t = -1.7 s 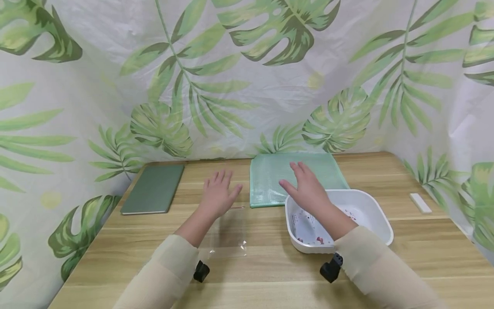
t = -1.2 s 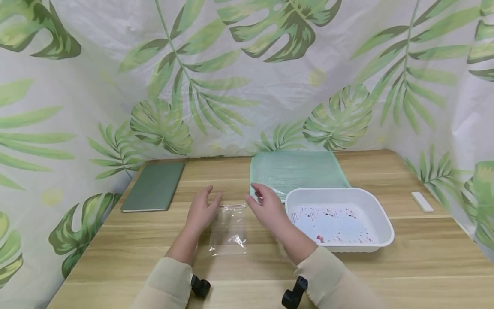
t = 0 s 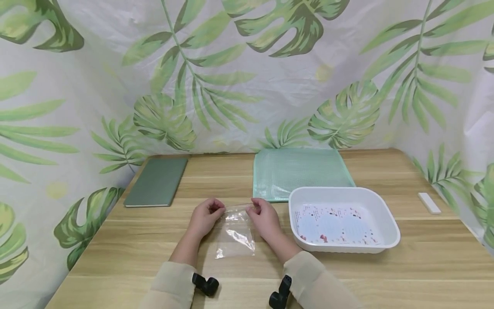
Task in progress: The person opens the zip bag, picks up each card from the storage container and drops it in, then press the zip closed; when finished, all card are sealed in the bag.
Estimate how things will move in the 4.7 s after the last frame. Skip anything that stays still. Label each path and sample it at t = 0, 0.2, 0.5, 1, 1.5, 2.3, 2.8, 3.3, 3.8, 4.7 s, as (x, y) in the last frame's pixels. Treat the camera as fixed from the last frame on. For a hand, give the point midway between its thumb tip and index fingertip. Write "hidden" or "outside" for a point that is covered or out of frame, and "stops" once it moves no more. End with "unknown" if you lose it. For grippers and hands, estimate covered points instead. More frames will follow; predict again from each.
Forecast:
clear plastic zip bag: (235, 231) (231, 235) (230, 232) (240, 221) (243, 219) (244, 215) (244, 215) (247, 216) stops
left hand: (216, 207) (217, 206) (217, 201) (223, 189) (231, 192) (233, 192) (235, 193) (240, 195) stops
right hand: (240, 202) (241, 203) (238, 207) (251, 202) (249, 204) (243, 211) (242, 213) (244, 214) stops

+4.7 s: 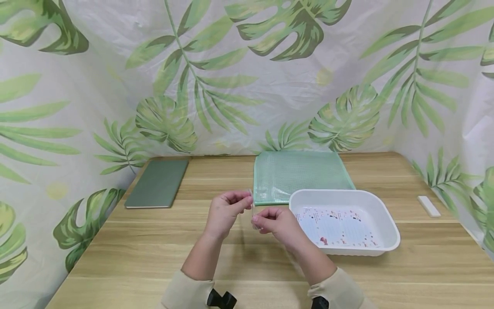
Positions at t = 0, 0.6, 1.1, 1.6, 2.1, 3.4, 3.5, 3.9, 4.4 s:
clear plastic zip bag: (249, 216) (250, 216) (252, 216) (253, 216) (253, 216) (261, 209) (261, 210) (259, 211) (252, 208)
left hand: (243, 196) (241, 193) (247, 196) (246, 195) (247, 196) (252, 198) (255, 202) (255, 205) (249, 198)
right hand: (244, 219) (245, 216) (246, 213) (247, 213) (248, 209) (260, 205) (259, 205) (259, 207) (261, 201)

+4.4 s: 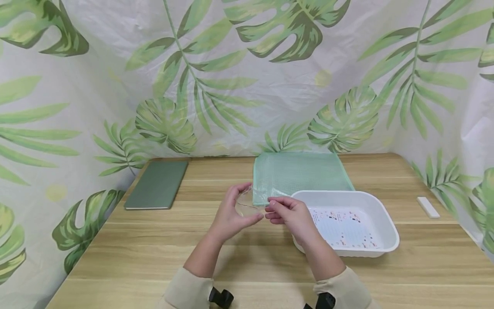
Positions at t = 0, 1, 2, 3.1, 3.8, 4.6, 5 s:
clear plastic zip bag: (251, 209) (249, 217) stops
white and blue patterned card: (357, 233) (357, 233) (353, 223) (281, 204) (279, 208) (276, 210) (274, 209)
left hand: (248, 199) (251, 209) (251, 208) (252, 211) stops
right hand: (260, 202) (331, 202) (340, 207) (291, 196) (288, 200) (284, 200) (280, 199)

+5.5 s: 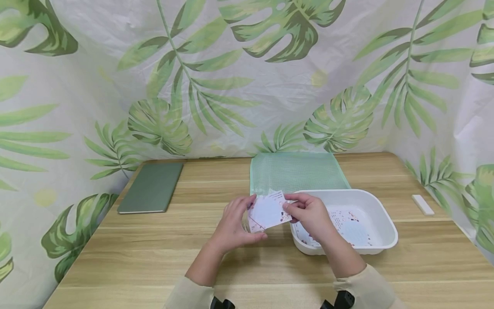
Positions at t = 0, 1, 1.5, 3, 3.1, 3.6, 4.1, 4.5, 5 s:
white and blue patterned card: (269, 212) (253, 220) (245, 224) stops
white and blue patterned card: hidden (318, 223) (318, 223) (318, 223) (317, 224) (320, 219) (321, 201) (292, 196) (278, 205)
right hand: (274, 201) (250, 216) (255, 211) (308, 213) (309, 215) (318, 209) (325, 192) (303, 193) (289, 202)

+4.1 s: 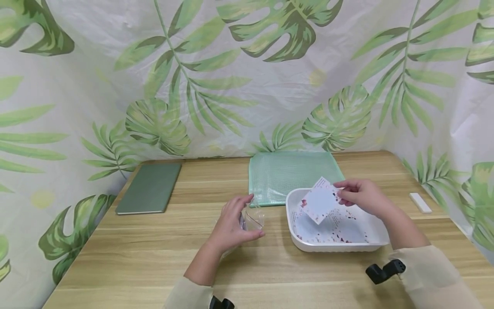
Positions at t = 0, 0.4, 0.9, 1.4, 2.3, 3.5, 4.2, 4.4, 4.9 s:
white and blue patterned card: (320, 200) (291, 195) (277, 205) (268, 209) (244, 224) hidden hidden hidden hidden
white and blue patterned card: (305, 226) (305, 226) hidden hidden hidden (307, 223) (313, 192) (300, 193) (279, 206)
right hand: (324, 191) (302, 192) (287, 201) (276, 204) (277, 204) (301, 212) (319, 188) (310, 187) (290, 200)

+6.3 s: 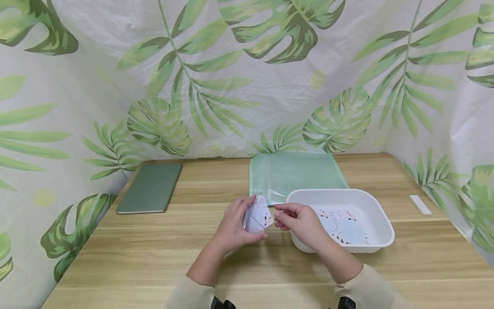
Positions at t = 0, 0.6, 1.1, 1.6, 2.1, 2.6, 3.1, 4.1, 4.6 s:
white and blue patterned card: (258, 215) (255, 217) (247, 224) hidden hidden hidden hidden hidden hidden
white and blue patterned card: (315, 228) (315, 228) (315, 228) (315, 228) (316, 224) (319, 201) (285, 203) (268, 210) (256, 215)
right hand: (265, 211) (287, 200) (304, 203) (306, 217) (312, 213) (323, 192) (296, 198) (276, 203) (260, 215)

